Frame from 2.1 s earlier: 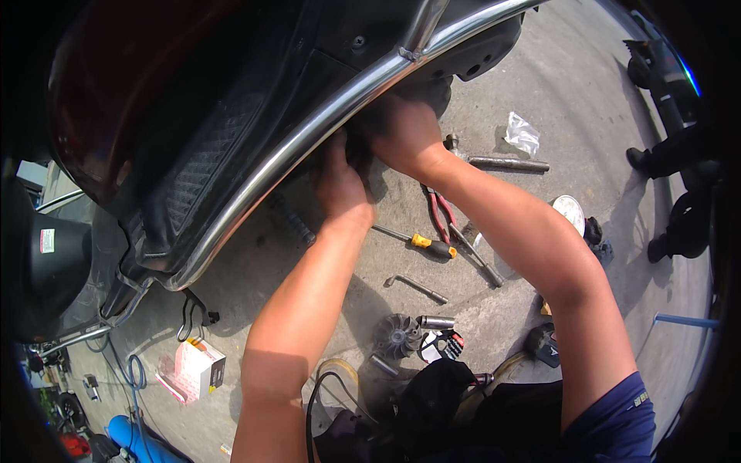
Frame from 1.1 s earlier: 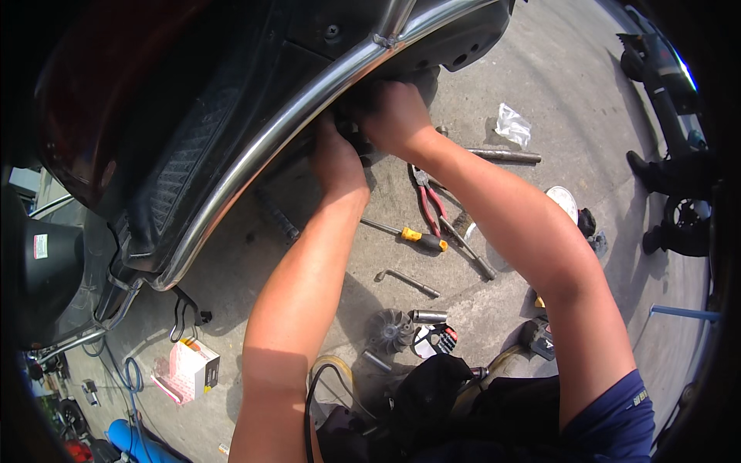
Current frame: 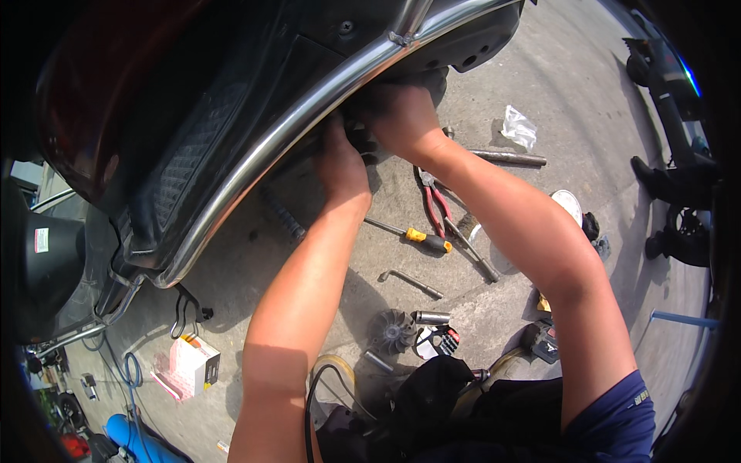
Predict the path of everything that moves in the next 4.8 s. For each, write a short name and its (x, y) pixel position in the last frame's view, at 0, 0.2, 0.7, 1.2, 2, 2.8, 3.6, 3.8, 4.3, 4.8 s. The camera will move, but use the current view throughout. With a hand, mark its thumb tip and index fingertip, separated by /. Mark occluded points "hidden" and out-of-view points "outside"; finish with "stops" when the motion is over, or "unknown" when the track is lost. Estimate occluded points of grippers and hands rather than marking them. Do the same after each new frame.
left hand: (333, 114)/(347, 116) (333, 111)/(348, 115) (333, 109)/(342, 109) (330, 109)/(346, 108) (332, 111)/(352, 110) (333, 114)/(338, 107) (247, 192)/(284, 170) (270, 184)/(299, 161) (282, 178)/(298, 153) (280, 178)/(299, 159)

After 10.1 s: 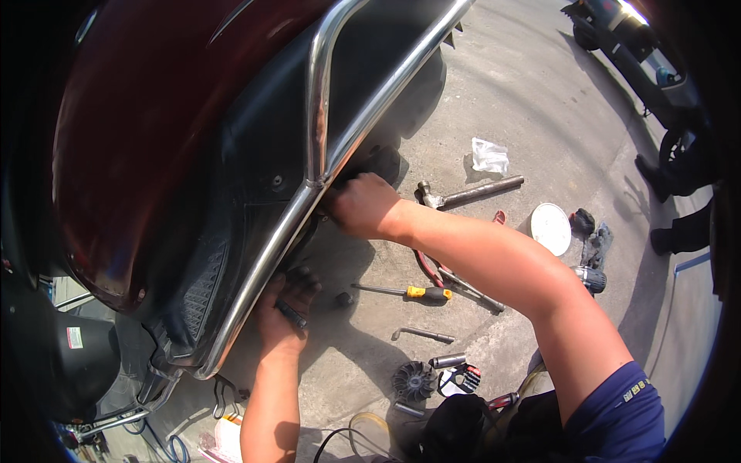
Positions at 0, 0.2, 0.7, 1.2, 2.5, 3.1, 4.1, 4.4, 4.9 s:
right hand: (340, 215)/(340, 209) (339, 216)/(333, 209) (345, 216)/(332, 208) (341, 209)/(334, 204) (339, 213)/(328, 204) (337, 205)/(327, 198) (346, 209)/(335, 200) stops

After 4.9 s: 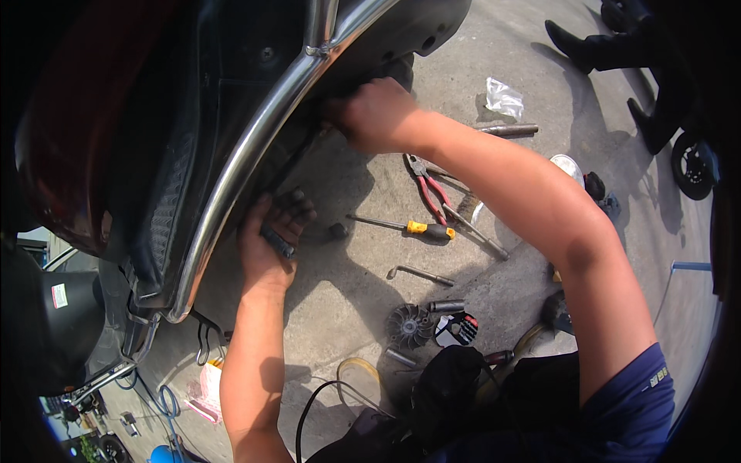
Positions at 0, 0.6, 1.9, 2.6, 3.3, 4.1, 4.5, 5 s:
L-shaped socket wrench: (421, 274) (421, 274) hidden (391, 151) (358, 162) (401, 116) (379, 151) (376, 153)
right hand: (349, 125)/(336, 119) (392, 242)/(392, 233) (370, 111)/(363, 102) (355, 123)/(359, 121) (342, 114)/(339, 139) (362, 103)/(370, 119) (350, 120)/(361, 138) (355, 119)/(367, 140)

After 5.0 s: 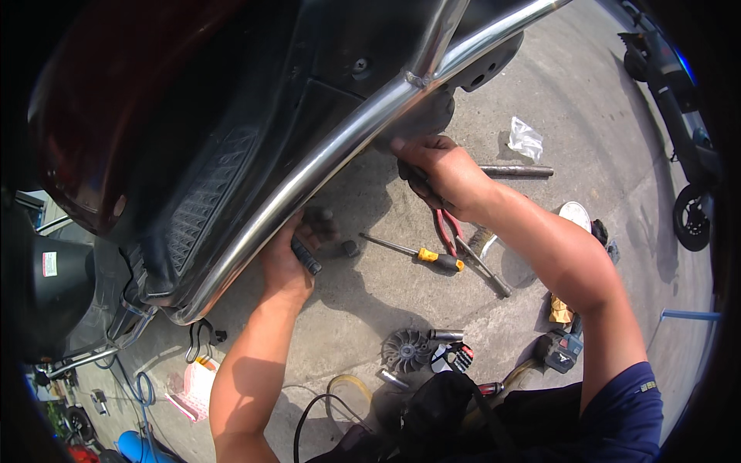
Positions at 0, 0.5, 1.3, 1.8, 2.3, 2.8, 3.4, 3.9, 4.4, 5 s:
L-shaped socket wrench: (419, 182) (425, 174) (434, 162) (441, 153) (423, 185) (426, 188) (370, 196) (419, 174) (423, 183) (366, 251)
black kick-start lever: (304, 256) (298, 258) (303, 256) (306, 260) (306, 259) (305, 262) (305, 254) (304, 252) (303, 258) (322, 279)
right hand: (395, 141)/(403, 165) (361, 135)/(337, 146) (397, 127)/(412, 160) (401, 133)/(403, 148) (391, 140)/(403, 168) (399, 145)/(403, 169) (380, 126)/(359, 152) (389, 132)/(400, 167) (395, 140)/(408, 170) (373, 144)/(357, 159)

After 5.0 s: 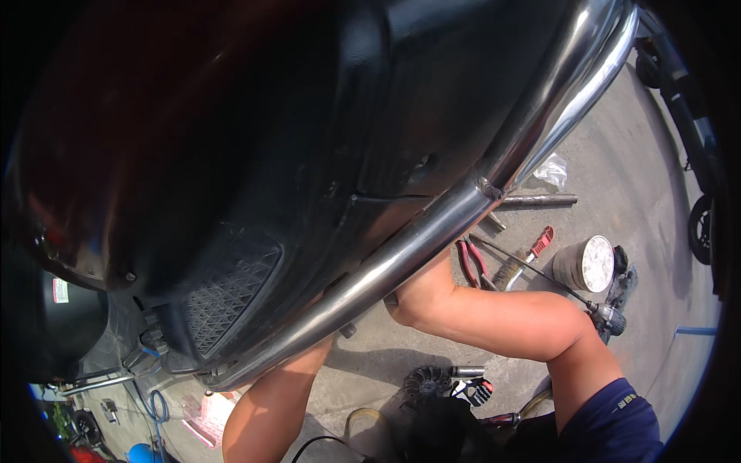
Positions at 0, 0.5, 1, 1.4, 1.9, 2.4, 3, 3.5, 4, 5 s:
L-shaped socket wrench: (393, 300) (356, 263) (333, 282) (355, 295) (379, 308) (400, 319) (481, 342) stops
white plastic tub: (587, 265) (587, 265) (587, 265) (587, 265) (587, 265) (587, 265) (584, 268) (584, 255) (590, 250) (591, 246)
black kick-start lever: (347, 330) (323, 306) (318, 315) (313, 304) (306, 290) (306, 298) (291, 299) (288, 295) stops
left hand: (316, 263)/(328, 254) (308, 261)/(306, 245) (297, 263)/(299, 245) (287, 259)/(299, 244) (296, 250)/(303, 239) (295, 251)/(311, 259) (282, 253)/(305, 258) (273, 268)/(314, 268) (404, 406)/(400, 393) (408, 431)/(406, 426)
right hand: (404, 195)/(386, 213) (372, 196)/(348, 215) (368, 198)/(338, 201) (346, 190)/(326, 206) (350, 195)/(350, 201) (416, 348)/(424, 343) (576, 283)/(585, 234) (584, 267)/(596, 218) (581, 253)/(602, 212) (586, 258)/(601, 214)

